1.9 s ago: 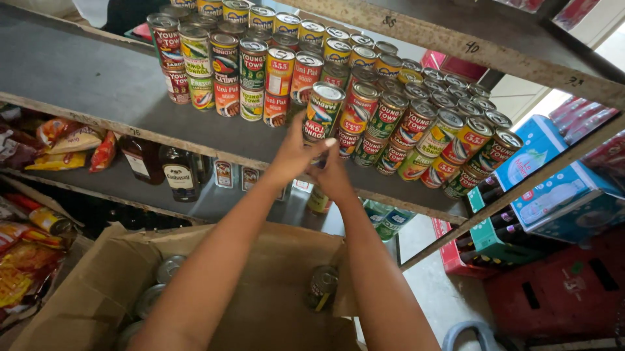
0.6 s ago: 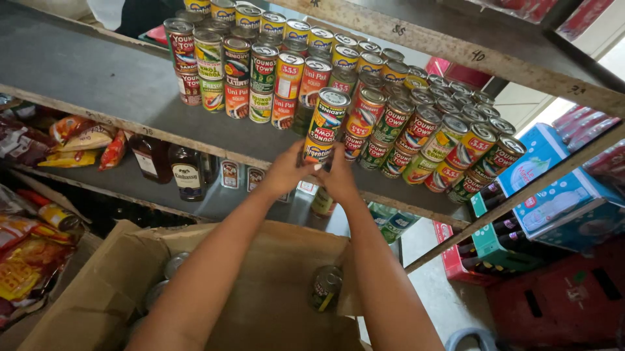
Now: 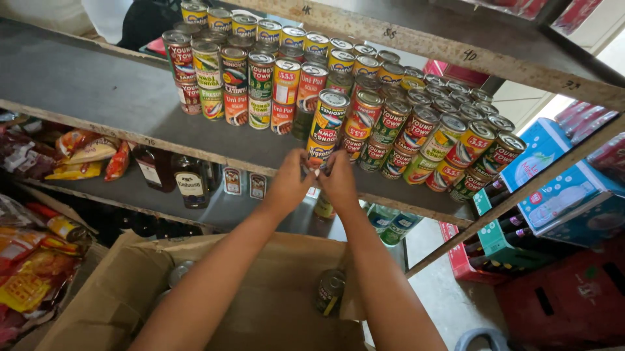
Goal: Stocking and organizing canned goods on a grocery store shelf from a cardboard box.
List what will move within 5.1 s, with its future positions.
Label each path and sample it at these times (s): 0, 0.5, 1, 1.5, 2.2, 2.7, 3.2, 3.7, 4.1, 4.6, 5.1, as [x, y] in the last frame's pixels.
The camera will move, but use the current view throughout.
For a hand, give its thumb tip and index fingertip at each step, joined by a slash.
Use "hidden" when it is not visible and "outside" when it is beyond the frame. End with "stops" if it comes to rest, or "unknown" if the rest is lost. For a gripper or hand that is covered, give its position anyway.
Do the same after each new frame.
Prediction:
stacked yellow-green sardine can and orange Argentina can: [325, 132] [329, 124] [335, 118] [336, 117] [317, 132] stops
green Young's Town sardine can: [330, 291] [330, 291] [330, 291] [330, 291] [330, 291] [330, 291] [332, 302] [323, 305] [344, 230] [331, 235] [323, 244]
red Young's Town sardine can: hidden hidden hidden hidden [210, 310] [210, 310] [210, 310] [235, 327] [277, 284] [284, 301] [287, 319]
left hand: [314, 170]/[306, 157] [321, 168]/[309, 146] [324, 167]/[314, 146] [327, 170]/[315, 145] [329, 150]/[326, 120] [312, 278]/[309, 269] [314, 308]/[349, 303] [240, 319]/[256, 303] [274, 289]/[306, 243] [295, 279]/[306, 195] [291, 293]/[310, 208]
right hand: [317, 170]/[332, 160] [320, 171]/[331, 153] [317, 173]/[325, 153] [316, 171]/[325, 149] [327, 176]/[330, 160] [326, 234]/[323, 224] [344, 297]/[335, 280] [334, 299]/[320, 278] [346, 254]/[351, 204] [357, 238]/[378, 174] [326, 261]/[330, 183]

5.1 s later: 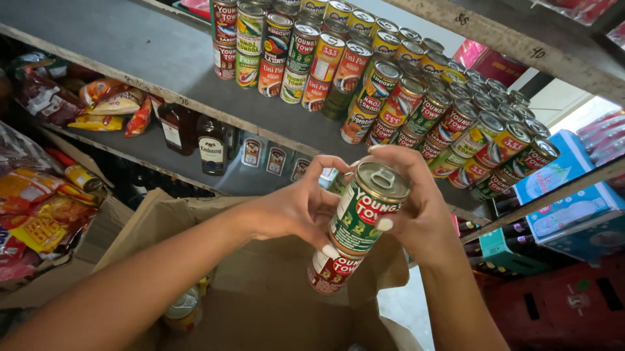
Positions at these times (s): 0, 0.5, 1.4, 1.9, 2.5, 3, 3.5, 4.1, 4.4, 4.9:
green Young's Town sardine can: [367, 208] [364, 172] [375, 168] [367, 159] [380, 176] [371, 170] [366, 174] [358, 169] [341, 158] [341, 157]
red Young's Town sardine can: [333, 268] [340, 246] [349, 225] [330, 230] [338, 235] [355, 225] [352, 228] [351, 228] [339, 227] [331, 220]
left hand: [331, 250]/[351, 176] [330, 224]/[349, 139] [362, 208]/[361, 149] [349, 204]/[355, 146] [347, 212]/[363, 166] [363, 218]/[362, 164] [359, 218]/[361, 174] [359, 217]/[357, 171] [351, 208]/[348, 159] [343, 206]/[346, 156]
right hand: [378, 219]/[379, 152] [369, 251]/[385, 173] [323, 240]/[358, 188] [315, 251]/[376, 190] [318, 241]/[378, 184] [323, 232]/[402, 178] [324, 232]/[407, 175] [326, 232]/[401, 185] [320, 236]/[393, 181] [321, 237]/[347, 197]

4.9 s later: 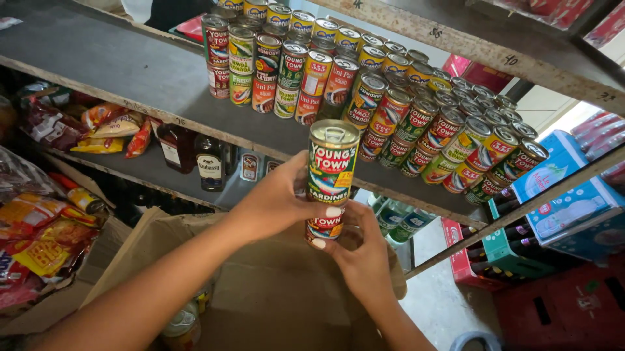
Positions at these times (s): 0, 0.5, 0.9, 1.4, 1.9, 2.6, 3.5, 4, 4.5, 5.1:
green Young's Town sardine can: [332, 164] [349, 119] [332, 75] [333, 98] [336, 110] [342, 91] hidden hidden hidden [329, 81]
red Young's Town sardine can: [324, 224] [333, 182] [316, 126] [322, 139] [322, 148] [328, 128] stops
yellow and red 555 can: [181, 328] [181, 328] [181, 328] [181, 328] [181, 328] [181, 328] [181, 328] hidden hidden [238, 253]
green and yellow Young's Town sardine can: [202, 296] [202, 296] [202, 296] [202, 296] [202, 296] [202, 296] [202, 296] [202, 296] [197, 289] [293, 207]
left hand: [334, 211]/[337, 163] [348, 168]/[343, 114] [328, 107]/[313, 65] [330, 123]/[320, 90] [329, 147]/[312, 143] [326, 140]/[320, 125] [262, 238]/[252, 246] [177, 317]/[199, 303] [181, 327]/[183, 326] [200, 260]/[249, 253]
right hand: [316, 242]/[340, 203] [331, 200]/[344, 164] [315, 134]/[328, 112] [323, 147]/[331, 127] [322, 157]/[329, 153] [323, 156]/[332, 135] [282, 224]/[278, 213] [220, 296]/[207, 261] [212, 286]/[196, 270] [289, 210]/[290, 160]

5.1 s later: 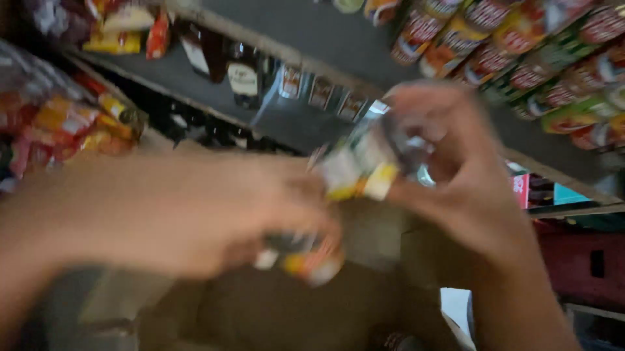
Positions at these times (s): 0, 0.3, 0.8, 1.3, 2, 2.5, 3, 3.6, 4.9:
yellow and red 555 can: [305, 252] [383, 9] [351, 19] [348, 24] [339, 25] [340, 25] [340, 26] [347, 38] [342, 31]
green and yellow Young's Town sardine can: [363, 161] [440, 20] [389, 46] [383, 53] [375, 53] [380, 53] [383, 59] [412, 17] outside
left hand: [253, 258]/[320, 254] [349, 20]/outside [347, 24]/outside [351, 54]/outside [343, 56]/outside [344, 58]/outside [344, 58]/outside [346, 66]/[343, 10] [357, 58]/outside
right hand: [379, 191]/[391, 109] [413, 50]/outside [377, 56]/[420, 2] [370, 79]/[404, 31] [361, 75]/[394, 32] [369, 76]/[406, 19] [361, 87]/[395, 37] [393, 50]/outside [364, 6]/outside

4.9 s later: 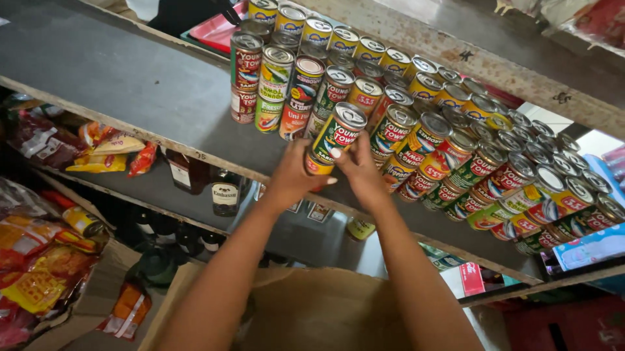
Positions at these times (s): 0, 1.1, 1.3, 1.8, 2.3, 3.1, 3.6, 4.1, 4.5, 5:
yellow and red 555 can: [318, 163] [316, 171] [319, 168] [319, 165] [315, 174] [317, 173] [316, 174] [320, 168] [328, 167] [335, 161]
green and yellow Young's Town sardine can: [339, 133] [330, 134] [335, 133] [332, 130] [328, 135] [331, 137] [329, 139] [336, 135] [345, 135] [352, 130]
left hand: [332, 181]/[312, 140] [323, 179]/[314, 150] [326, 184]/[317, 156] [327, 184]/[317, 150] [325, 165]/[311, 134] [333, 164]/[317, 138] [333, 171]/[311, 142] [324, 173]/[310, 157] [327, 181]/[323, 156] [338, 177]/[328, 149]
right hand: [335, 150]/[343, 128] [329, 149]/[331, 91] [332, 148]/[347, 103] [326, 181]/[330, 168] [323, 193]/[338, 162] [316, 190]/[331, 174] [319, 190]/[331, 171] [320, 203]/[329, 181] [328, 204]/[339, 177] [334, 202]/[347, 166]

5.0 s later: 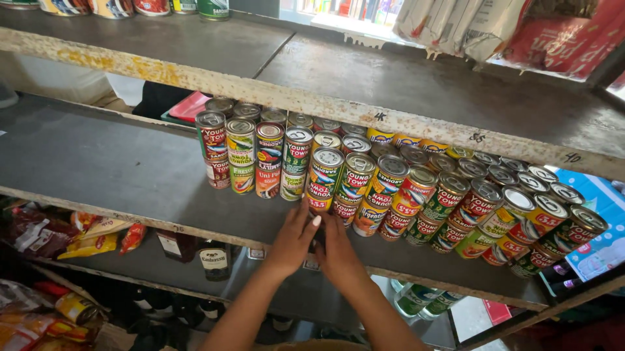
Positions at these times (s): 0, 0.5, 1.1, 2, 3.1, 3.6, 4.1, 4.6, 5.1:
green and yellow Young's Town sardine can: [324, 175] [327, 160] stops
pale yellow-labelled can: hidden hidden hidden hidden [284, 207] [283, 207] [278, 218] [270, 215] [276, 223]
dark red sardine can with green stripe: hidden hidden outside hidden [324, 216] [303, 188] [273, 182] [268, 181] [271, 186]
left hand: [316, 220]/[304, 195] [419, 263]/[411, 242] outside outside [297, 226]/[286, 201] [299, 227]/[285, 196] [297, 233]/[284, 198] [296, 223]/[279, 191] [297, 219]/[274, 193]
right hand: [317, 244]/[322, 208] [392, 230]/[403, 199] outside outside [315, 232]/[337, 195] [316, 200]/[301, 162] [296, 212]/[265, 200] [288, 210]/[265, 194] [296, 218]/[264, 194]

